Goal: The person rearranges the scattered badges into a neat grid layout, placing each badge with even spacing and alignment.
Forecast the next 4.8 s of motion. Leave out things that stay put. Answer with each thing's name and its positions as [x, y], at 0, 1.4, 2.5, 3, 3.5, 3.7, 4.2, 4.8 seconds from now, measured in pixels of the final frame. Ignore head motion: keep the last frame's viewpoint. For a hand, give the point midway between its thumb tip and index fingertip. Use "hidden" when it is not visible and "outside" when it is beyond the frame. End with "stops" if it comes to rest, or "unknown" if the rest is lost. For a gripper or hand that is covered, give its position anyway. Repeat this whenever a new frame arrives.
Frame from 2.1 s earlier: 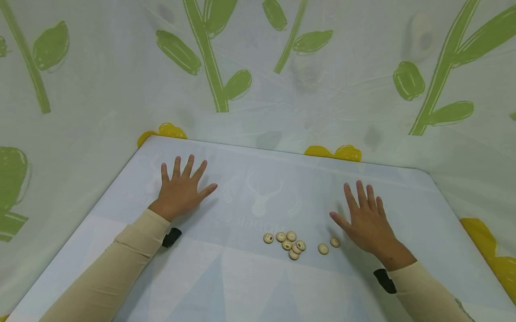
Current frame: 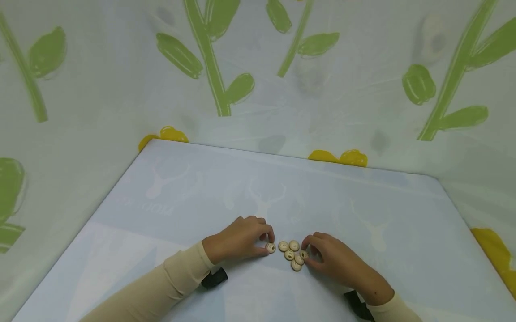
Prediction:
round wooden badge with dark mark: [303, 255] [295, 232] stops
right hand: [302, 257] [294, 237] [297, 234] [295, 234] [295, 233] [295, 232] [294, 239] [291, 245]

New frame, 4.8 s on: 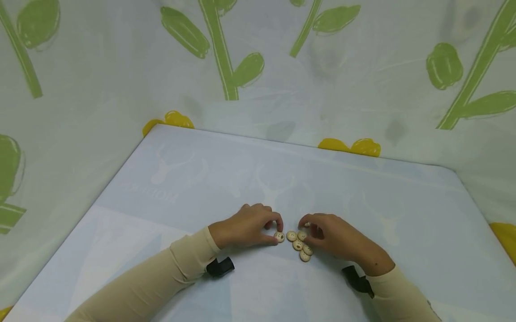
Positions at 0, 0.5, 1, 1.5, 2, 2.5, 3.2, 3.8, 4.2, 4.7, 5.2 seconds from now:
round wooden badge: [302, 235] [303, 236] [303, 235] [303, 234] [305, 231] [307, 229] [314, 224] stops
right hand: [301, 237] [301, 239] [301, 239] [301, 239] [303, 236] [305, 232] [313, 228] stops

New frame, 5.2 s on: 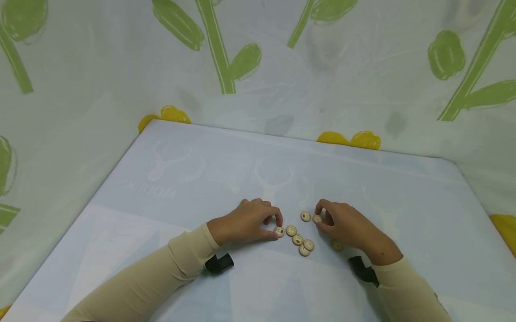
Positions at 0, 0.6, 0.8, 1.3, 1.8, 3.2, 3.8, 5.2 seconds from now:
round wooden badge: [337, 245] [337, 245] [337, 245] [337, 245] hidden [337, 243] [336, 243] [332, 224]
right hand: [315, 222] [316, 222] [316, 222] [319, 224] [325, 235] [334, 247] [333, 246] [331, 228]

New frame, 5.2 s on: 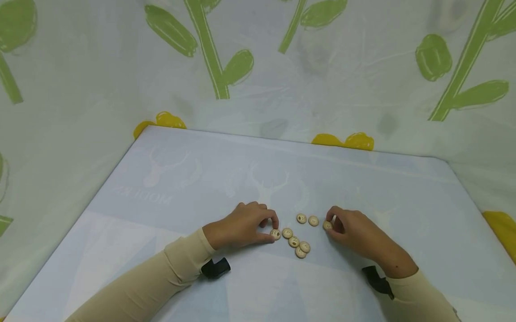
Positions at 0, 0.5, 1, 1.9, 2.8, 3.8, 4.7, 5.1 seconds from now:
right hand: [326, 229] [326, 227] [325, 227] [325, 227] [334, 232] [344, 243] [342, 240] [339, 236]

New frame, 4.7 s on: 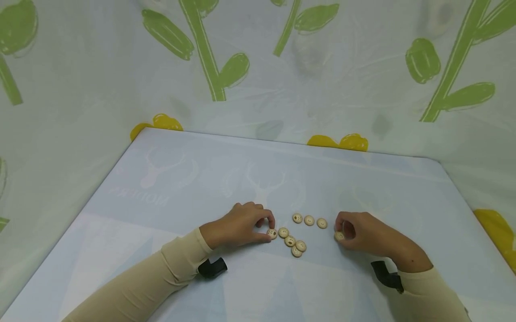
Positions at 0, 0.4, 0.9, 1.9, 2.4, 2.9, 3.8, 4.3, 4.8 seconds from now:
round wooden badge: [339, 236] [336, 232] [331, 229] [317, 232] [313, 231] [309, 230] [301, 230] stops
right hand: [337, 239] [334, 235] [328, 233] [315, 236] [311, 235] [308, 234] [298, 234] stops

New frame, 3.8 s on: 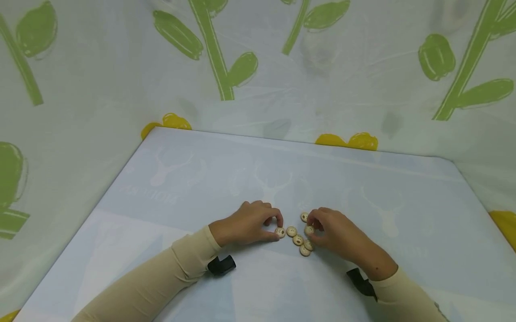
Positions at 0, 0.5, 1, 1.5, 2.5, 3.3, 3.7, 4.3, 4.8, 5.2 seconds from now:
right hand: [306, 233] [306, 235] [305, 235] [303, 235] [302, 233] [308, 242] [307, 247] stops

